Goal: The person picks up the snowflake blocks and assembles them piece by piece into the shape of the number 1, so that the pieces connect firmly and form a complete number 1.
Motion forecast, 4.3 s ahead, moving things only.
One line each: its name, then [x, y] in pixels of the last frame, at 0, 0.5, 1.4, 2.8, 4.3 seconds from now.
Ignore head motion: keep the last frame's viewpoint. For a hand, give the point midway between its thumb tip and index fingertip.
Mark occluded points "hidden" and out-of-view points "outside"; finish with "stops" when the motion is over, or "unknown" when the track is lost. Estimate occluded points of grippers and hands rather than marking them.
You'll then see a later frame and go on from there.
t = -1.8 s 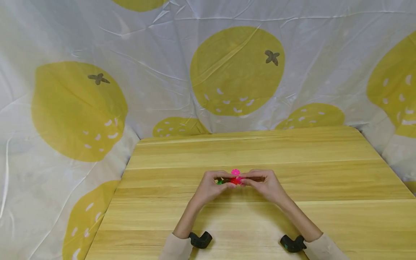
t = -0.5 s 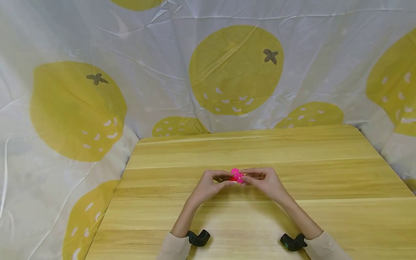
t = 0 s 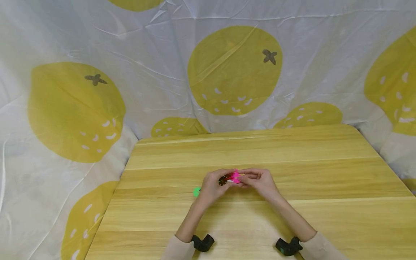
multicolored snowflake block chain: [222, 181] [213, 179] [211, 179] [214, 180] [216, 181]
pink snowflake block: [235, 173] [235, 173] [234, 173] [244, 175] [237, 178]
left hand: [232, 178] [224, 177] [223, 179] [227, 180] [230, 181]

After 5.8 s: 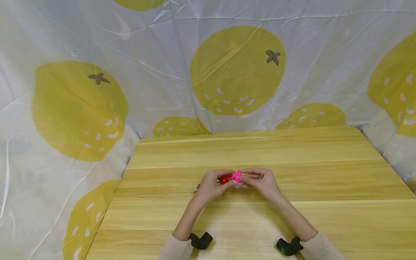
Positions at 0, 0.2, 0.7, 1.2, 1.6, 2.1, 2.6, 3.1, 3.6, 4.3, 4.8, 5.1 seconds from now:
multicolored snowflake block chain: [220, 181] [221, 180] [216, 179] [212, 178] [211, 178] [210, 178] [212, 179] [213, 180] [213, 180] [214, 180] [215, 180] [220, 188]
pink snowflake block: [237, 176] [238, 175] [233, 175] [229, 176] [227, 176] [226, 177] [229, 179] [230, 178] [229, 178] [231, 179] [233, 178] [234, 178]
white snowflake block: [237, 185] [237, 185] [237, 185] [237, 185] [236, 183] [237, 185] [239, 182] [238, 178] [238, 177] [236, 178] [238, 176] [239, 174]
right hand: [236, 175] [237, 174] [237, 174] [237, 180] [233, 182] [233, 185] [236, 181] [236, 179] [236, 177] [233, 178] [234, 177] [236, 175]

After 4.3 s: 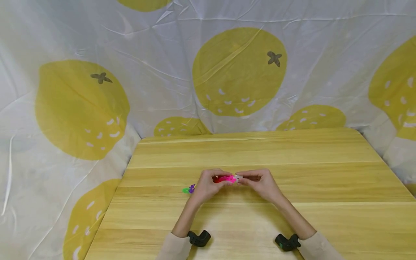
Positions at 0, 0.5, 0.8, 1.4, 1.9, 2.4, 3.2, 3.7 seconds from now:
multicolored snowflake block chain: [214, 180] [216, 180] [221, 188] [222, 193] [227, 193] [233, 192] [235, 187] [239, 184]
pink snowflake block: [232, 179] [234, 178] [235, 178] [235, 170] [237, 168] [239, 167] [240, 163] [242, 162]
white snowflake block: [237, 178] [239, 176] [240, 174] [238, 165] [241, 163] [241, 161] [240, 157] [242, 156]
left hand: [228, 180] [229, 179] [229, 178] [228, 172] [230, 173] [233, 181] [233, 177] [236, 173]

